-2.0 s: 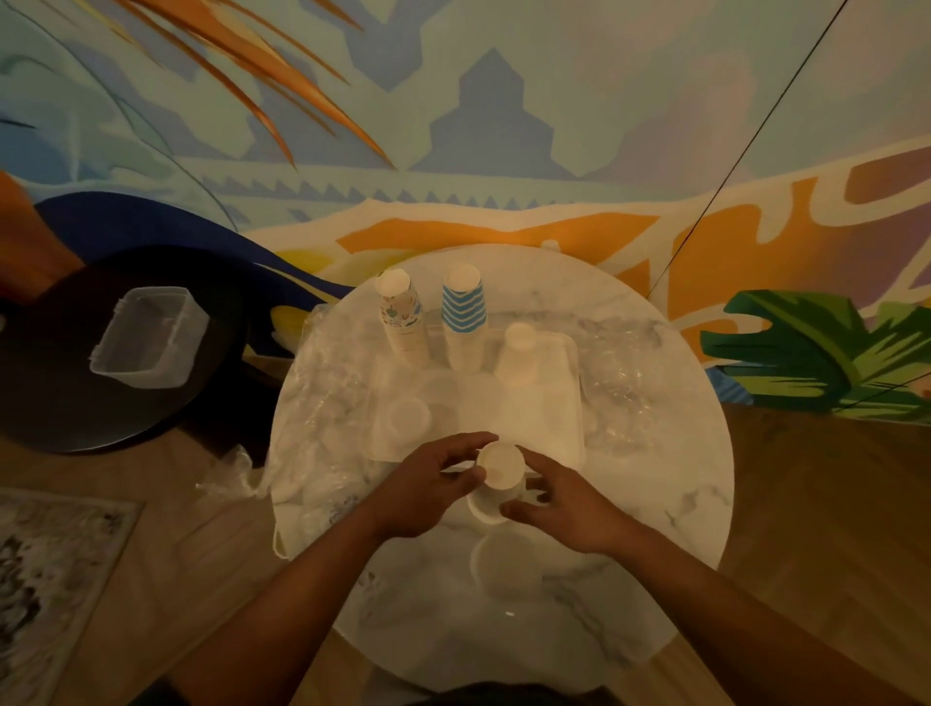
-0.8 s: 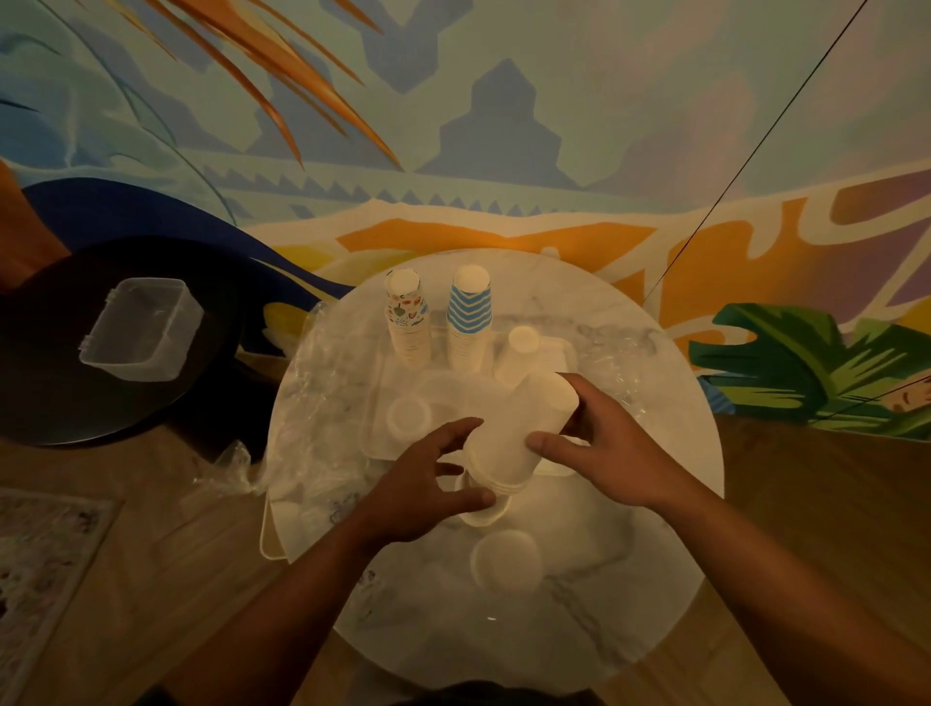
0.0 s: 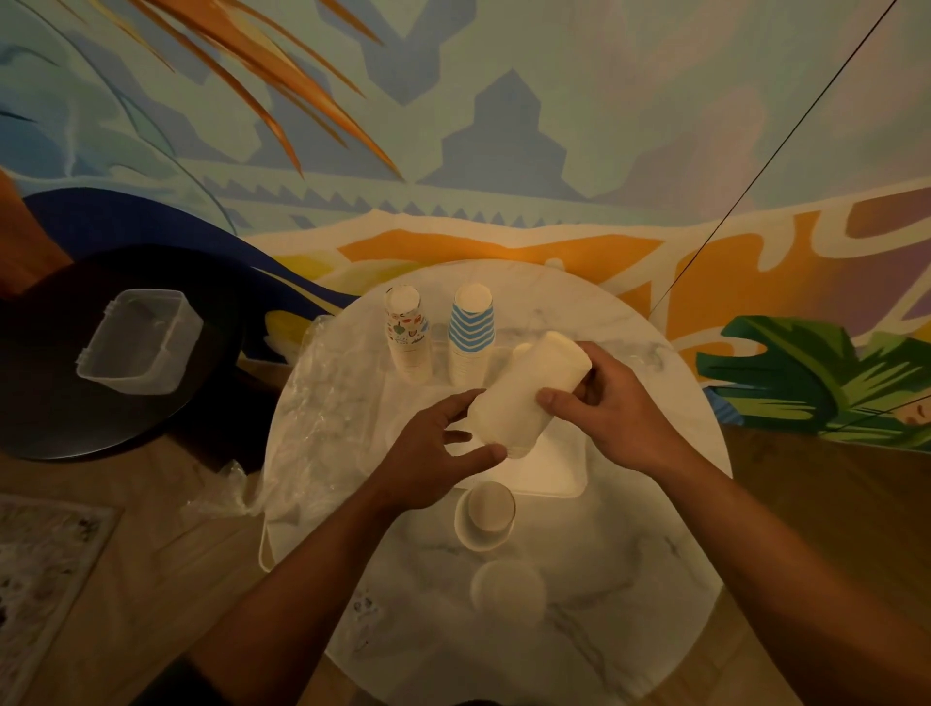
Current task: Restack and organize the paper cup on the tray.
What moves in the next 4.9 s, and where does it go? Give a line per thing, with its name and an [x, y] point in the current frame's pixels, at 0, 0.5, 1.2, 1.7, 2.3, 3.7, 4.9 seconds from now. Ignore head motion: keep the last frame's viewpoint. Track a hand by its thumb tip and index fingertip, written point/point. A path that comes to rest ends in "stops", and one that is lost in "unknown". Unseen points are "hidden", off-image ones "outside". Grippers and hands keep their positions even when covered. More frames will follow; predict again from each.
white paper cup: [528, 395] [541, 330] [518, 368] [518, 368] [518, 368] hidden hidden
white paper cup: hidden hidden hidden [487, 512] [499, 491] [526, 350] hidden
white paper cup: hidden hidden hidden hidden hidden [476, 440] [550, 328]
left hand: [503, 451]/[488, 388] [500, 487]/[498, 432] [480, 480]/[481, 450] [448, 496]/[457, 470] [494, 544]/[483, 476] [476, 496]/[464, 432] [505, 466]/[483, 401]
right hand: [543, 398]/[549, 356] [531, 342]/[552, 299] [510, 378]/[543, 327] [480, 549]/[472, 471] [494, 507]/[497, 448] [513, 355]/[530, 315] [541, 334]/[572, 272]

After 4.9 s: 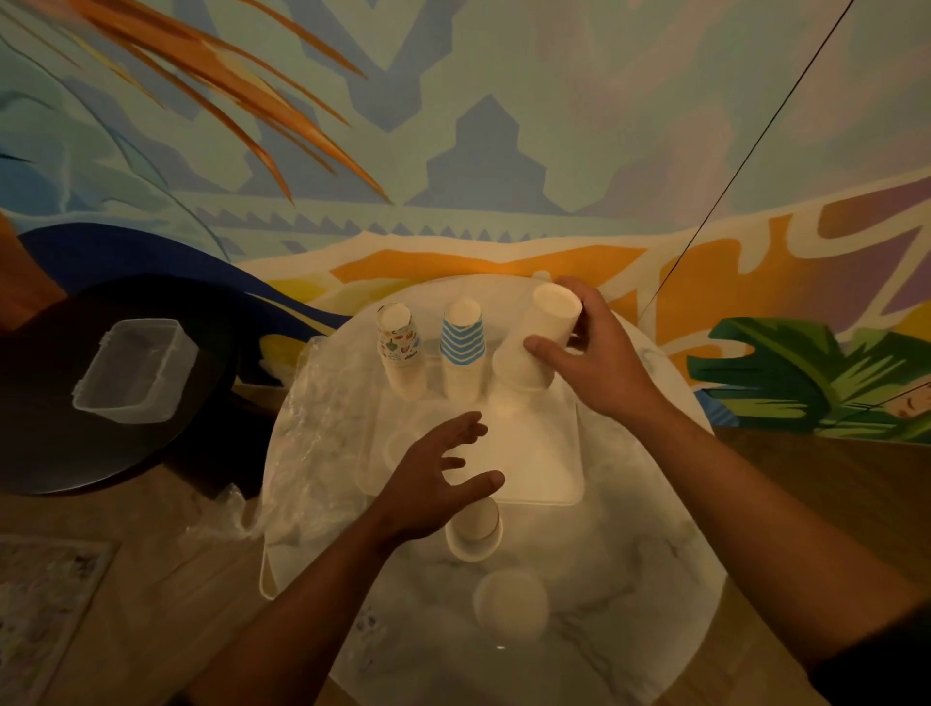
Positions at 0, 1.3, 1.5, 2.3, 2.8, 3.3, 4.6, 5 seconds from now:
white paper cup: [537, 338] [508, 380] [508, 380] [508, 380] [508, 380] [508, 380] [508, 380] hidden
white paper cup: hidden [473, 522] [475, 527] [478, 509] [484, 492] [486, 472] [497, 421] [533, 338]
left hand: [500, 474]/[476, 412] [458, 525]/[456, 501] [455, 530]/[456, 507] [487, 567]/[468, 491] [480, 555]/[457, 475] [477, 532]/[459, 459] [472, 476]/[457, 428] [463, 492]/[453, 455]
right hand: [528, 343]/[554, 283] [478, 538]/[467, 480] [472, 554]/[465, 486] [479, 523]/[480, 461] [500, 488]/[498, 443] [506, 461]/[499, 420] [523, 398]/[521, 377] [524, 339]/[545, 300]

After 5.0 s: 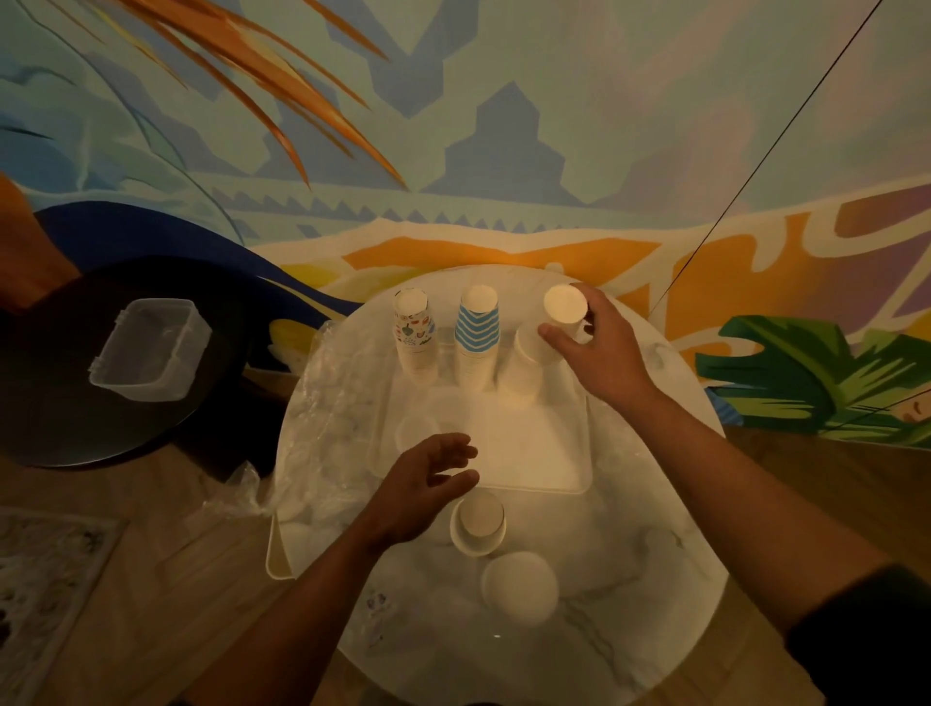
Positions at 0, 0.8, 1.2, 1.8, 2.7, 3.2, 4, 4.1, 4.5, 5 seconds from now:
stack of white paper cups: [479, 523] [479, 523] [483, 518] [487, 502] [497, 458] [495, 455] [504, 448] [506, 450] [505, 453] [492, 473]
white paper cup: [551, 325] [526, 359] stops
left hand: [477, 474]/[468, 439] [467, 524]/[458, 478] [500, 539]/[490, 482] [498, 509]/[483, 453] [503, 519]/[477, 440] [497, 509]/[477, 446] [514, 504]/[486, 436] [522, 508]/[492, 438] [516, 501]/[496, 444] [506, 504]/[492, 447]
right hand: [542, 326]/[564, 289] [525, 414]/[534, 382] [530, 503]/[524, 479] [505, 547]/[495, 479] [493, 473]/[491, 445] [502, 438]/[514, 408] [511, 414]/[527, 389] [510, 400]/[529, 385] [512, 402]/[523, 388] [520, 412]/[520, 398]

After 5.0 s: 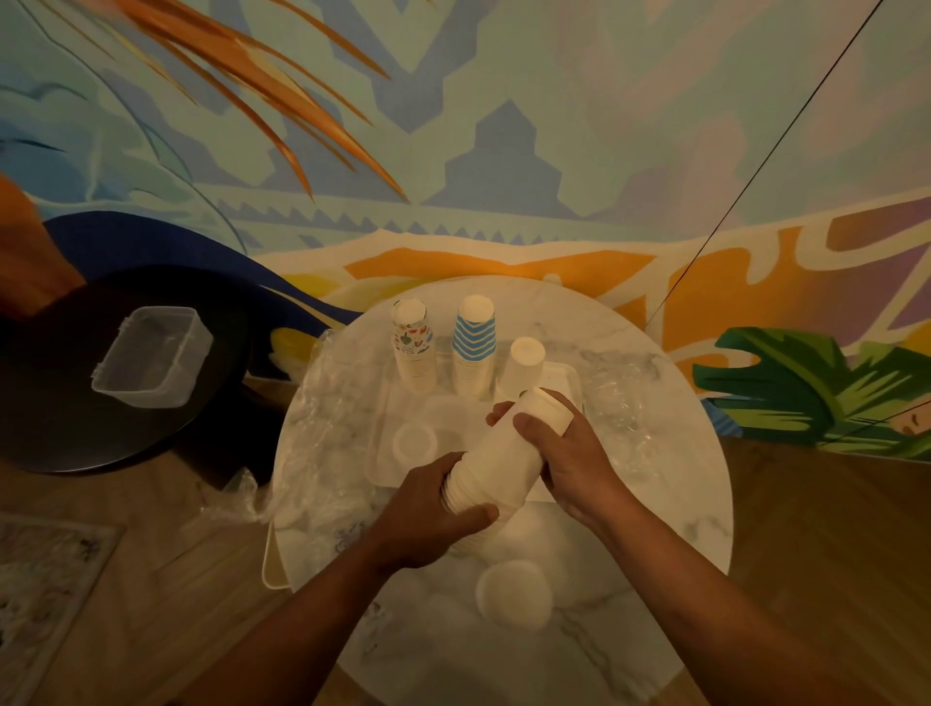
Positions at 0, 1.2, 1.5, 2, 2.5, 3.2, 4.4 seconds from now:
stack of white paper cups: [487, 480] [460, 437] [471, 452] [470, 433] [459, 433] [468, 447] [456, 436]
white paper cup: [519, 441] [525, 369] [526, 352] hidden hidden hidden hidden
white paper cup: hidden hidden [496, 413] [555, 307] [525, 362] [526, 351] hidden
white paper cup: hidden hidden hidden hidden hidden [489, 414] [525, 369]
left hand: [500, 511]/[487, 455] [464, 482]/[448, 441] [482, 489]/[467, 447] [473, 473]/[458, 437] [459, 469]/[450, 443] [477, 476]/[467, 435] [460, 485]/[449, 439]
right hand: [514, 420]/[515, 406] [499, 362]/[509, 346] [488, 406]/[511, 372] [538, 299]/[580, 262] [508, 366]/[530, 329] [486, 423]/[508, 371] [511, 381]/[535, 340]

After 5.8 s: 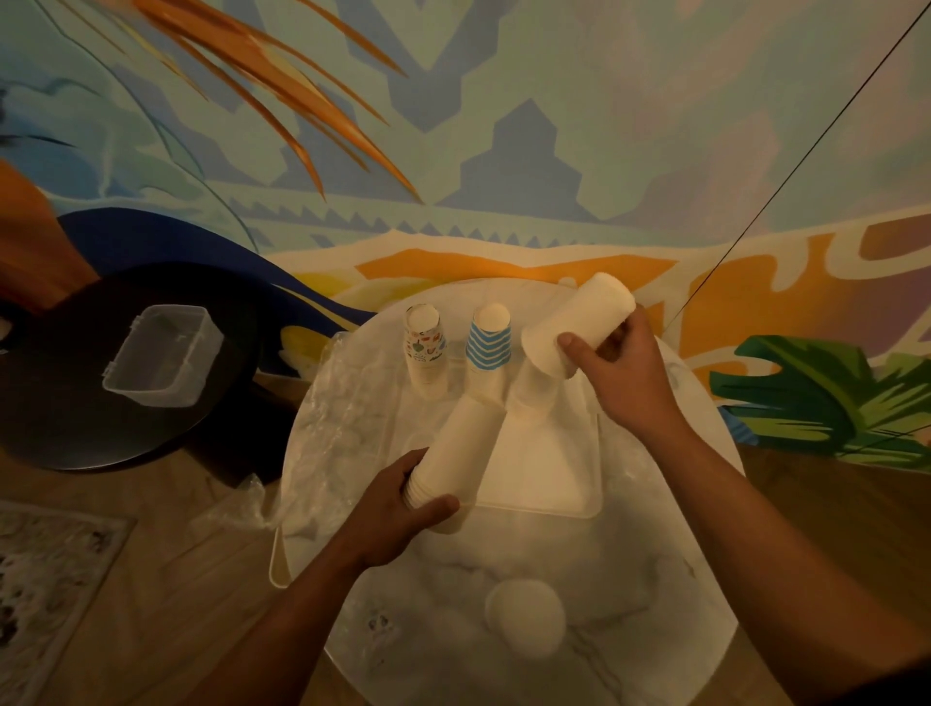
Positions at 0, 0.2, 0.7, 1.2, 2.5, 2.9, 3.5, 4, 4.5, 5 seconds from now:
stack of white paper cups: [457, 457] [453, 454] [455, 461] [475, 468] [465, 477] [468, 466] [472, 482] [468, 463] stops
white paper cup: [577, 325] [552, 342] [552, 373] [552, 374] hidden hidden hidden hidden hidden hidden
white paper cup: hidden hidden hidden hidden hidden hidden [497, 427] [580, 295] [554, 371] [558, 366]
left hand: [460, 499]/[449, 451] [453, 495]/[445, 452] [456, 510]/[445, 459] [471, 523]/[459, 459] [470, 526]/[455, 473] [465, 510]/[458, 467] [477, 503]/[468, 454] [466, 506]/[457, 460] [459, 506]/[451, 463] [458, 503]/[451, 457]
right hand: [563, 339]/[600, 298] [534, 357]/[571, 313] [538, 390]/[569, 348] [536, 422]/[552, 394] [542, 388]/[566, 349] [566, 353]/[594, 313] [490, 444]/[504, 392] [560, 318]/[601, 271] [542, 386]/[572, 349] [514, 428]/[527, 399]

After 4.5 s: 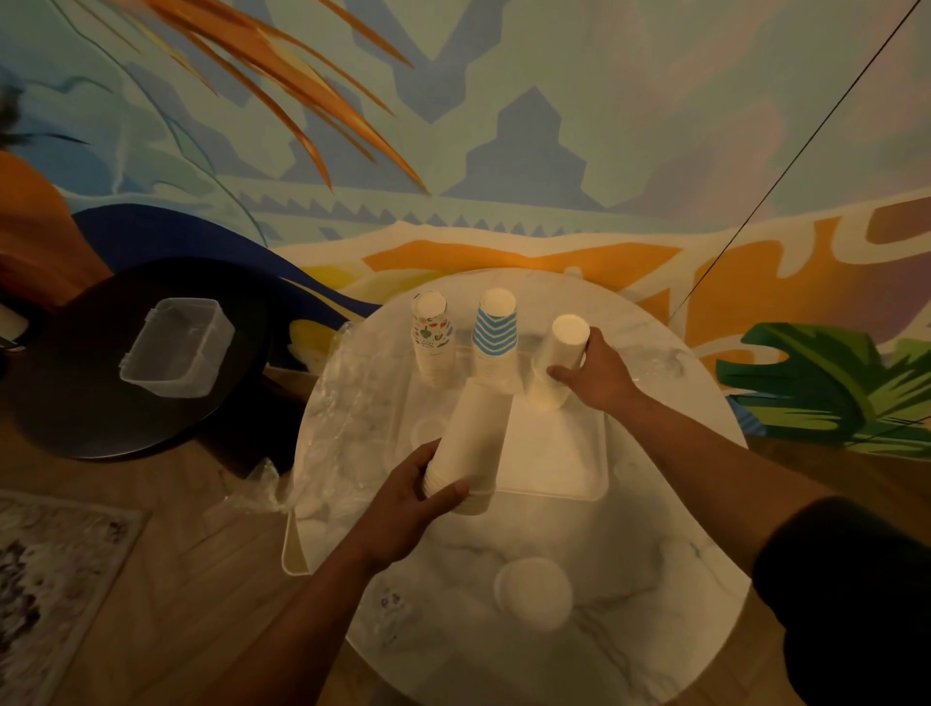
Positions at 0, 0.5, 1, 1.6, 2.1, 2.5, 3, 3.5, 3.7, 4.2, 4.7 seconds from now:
stack of white paper cups: [470, 441] [473, 442] [475, 461] [466, 440] [463, 435] [473, 442] [469, 447] [458, 472] [456, 463] [454, 434] [461, 430]
white paper cup: hidden hidden [504, 409] [577, 300] [566, 348] [566, 348] [566, 348] [566, 348] [566, 348] hidden hidden
white paper cup: hidden hidden hidden hidden hidden hidden [485, 418] [485, 425] [507, 382] [573, 321] [566, 352]
right hand: [548, 370]/[578, 335] [521, 409]/[534, 381] [507, 411]/[523, 362] [567, 314]/[601, 267] [547, 365]/[601, 311] [486, 438]/[518, 367] [475, 437]/[495, 379] [483, 437]/[496, 389] [504, 396]/[523, 353] [560, 331]/[594, 293] [551, 359]/[597, 322]

